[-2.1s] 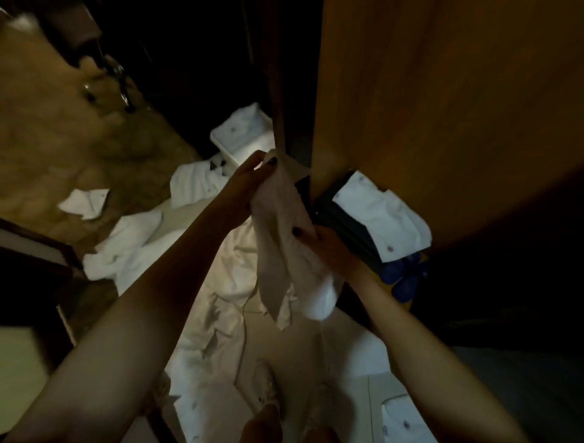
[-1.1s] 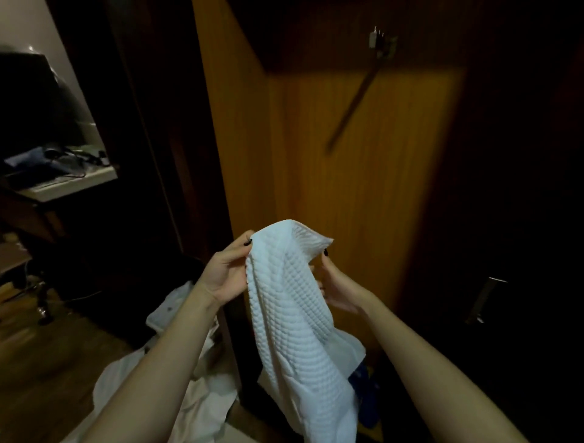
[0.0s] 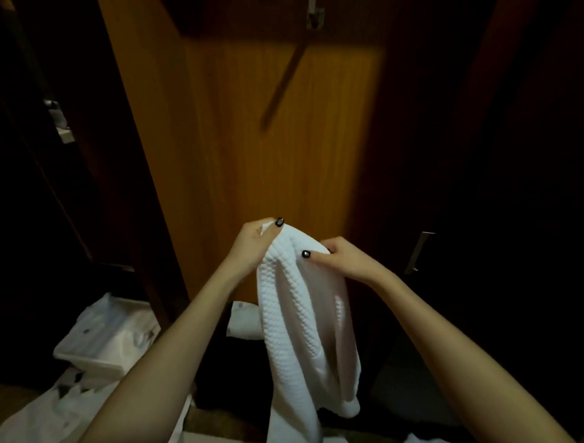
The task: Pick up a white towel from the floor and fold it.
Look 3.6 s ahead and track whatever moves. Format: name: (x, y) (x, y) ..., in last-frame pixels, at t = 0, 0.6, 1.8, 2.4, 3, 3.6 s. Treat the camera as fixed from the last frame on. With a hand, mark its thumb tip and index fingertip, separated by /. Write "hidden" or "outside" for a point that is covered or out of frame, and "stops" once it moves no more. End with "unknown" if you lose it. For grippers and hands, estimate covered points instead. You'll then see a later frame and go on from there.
white textured hand towel: (304, 324) (277, 325) (342, 334) (353, 318) (309, 319) (306, 338)
left hand: (282, 220)/(280, 242) (221, 235)/(218, 255) (350, 280)/(328, 262) (320, 260)/(319, 275) (309, 251)/(315, 252) (249, 265)/(249, 267)
right hand: (302, 254)/(316, 267) (331, 264)/(342, 281) (367, 239)/(363, 246) (408, 244)/(413, 251) (382, 294)/(376, 287) (352, 264)/(373, 278)

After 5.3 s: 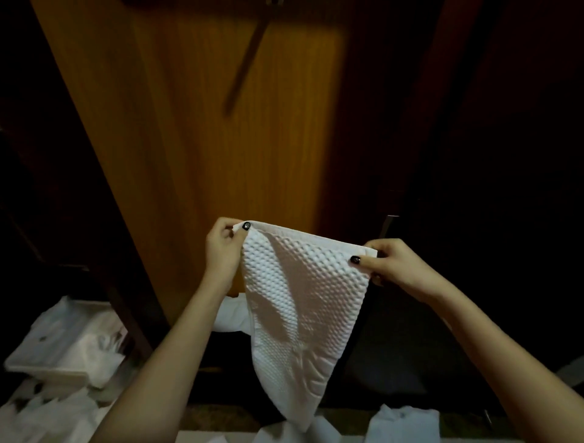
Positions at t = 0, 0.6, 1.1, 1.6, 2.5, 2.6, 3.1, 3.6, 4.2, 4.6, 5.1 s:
white textured hand towel: (297, 311) (292, 304) (287, 297) (293, 298) (284, 287) (280, 288) (297, 291) (308, 283) (281, 280) (302, 271) (330, 264)

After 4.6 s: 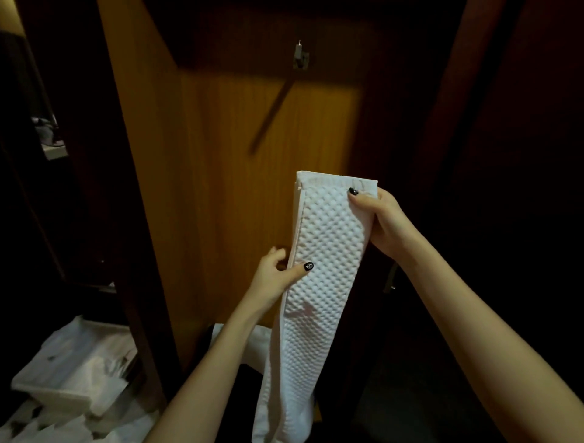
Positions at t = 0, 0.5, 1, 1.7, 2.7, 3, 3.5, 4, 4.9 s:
white textured hand towel: (317, 297) (343, 291) (342, 292) (327, 268) (334, 270) (329, 264) (337, 274) (325, 302) (350, 286)
left hand: (309, 262)/(310, 255) (342, 255)/(335, 224) (356, 249)/(363, 223) (304, 236)/(292, 224) (311, 264)/(312, 269) (301, 261)/(303, 268) (316, 253)/(311, 254) (316, 253)/(318, 225) (314, 262)/(328, 266)
right hand: (345, 195)/(336, 188) (373, 172)/(362, 171) (391, 174)/(371, 183) (341, 212)/(340, 203) (357, 200)/(351, 191) (350, 194)/(347, 185) (366, 187)/(358, 182) (381, 205)/(344, 218) (381, 206)/(368, 206)

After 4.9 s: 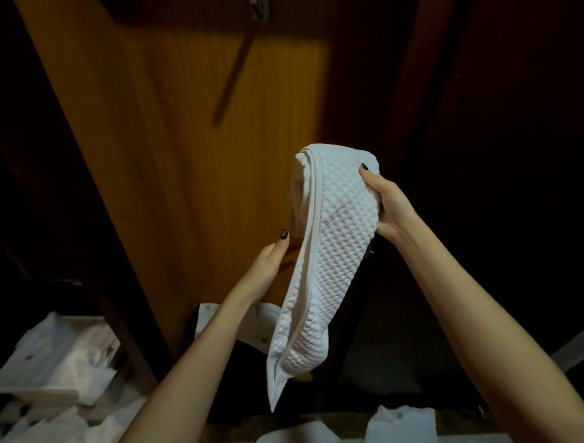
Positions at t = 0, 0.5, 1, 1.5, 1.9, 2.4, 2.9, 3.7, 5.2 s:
white textured hand towel: (328, 256) (339, 236) (325, 240) (324, 247) (322, 257) (314, 281) (313, 277) (307, 275) (315, 267)
left hand: (290, 234)/(305, 237) (315, 274)/(295, 285) (267, 288)/(261, 298) (278, 324)/(273, 325) (270, 347)/(268, 341) (301, 226)/(298, 224) (296, 220)/(296, 208) (288, 174)/(295, 167) (292, 278)/(287, 293)
right hand: (356, 169)/(343, 171) (373, 157)/(363, 153) (383, 154)/(379, 153) (365, 163)/(357, 166) (360, 170)/(353, 170) (336, 192)/(333, 189) (329, 189)/(323, 184) (311, 245)/(311, 237) (331, 202)/(324, 202)

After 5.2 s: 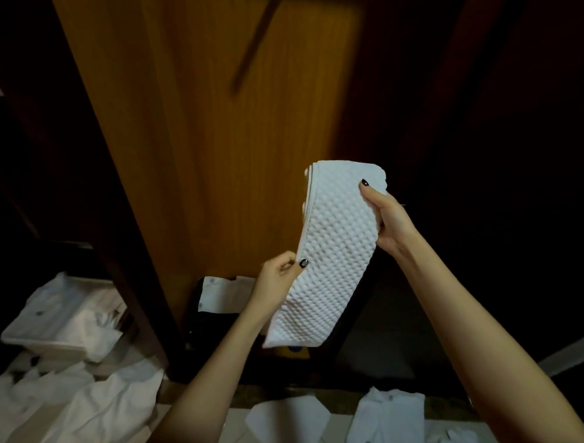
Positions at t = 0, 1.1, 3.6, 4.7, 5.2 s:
white textured hand towel: (333, 251) (348, 221) outside outside (285, 25)
left hand: (308, 260)/(302, 275) (327, 219)/(321, 229) outside outside (280, 18)/outside
right hand: (356, 185)/(348, 185) (387, 164)/(372, 164) outside outside (299, 3)/outside

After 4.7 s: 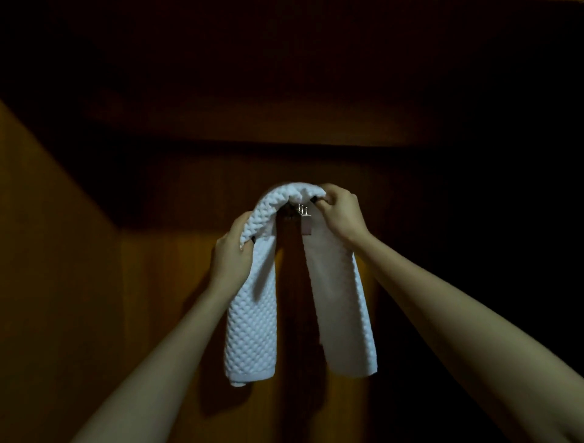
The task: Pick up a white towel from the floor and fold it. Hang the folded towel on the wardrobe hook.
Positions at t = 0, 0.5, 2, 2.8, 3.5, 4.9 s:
white textured hand towel: (290, 199) (297, 282) (278, 367) hidden hidden hidden
left hand: (247, 238)/(250, 210) (287, 268)/(271, 234) outside unknown
right hand: (321, 200)/(313, 199) (310, 252)/(322, 225) outside unknown

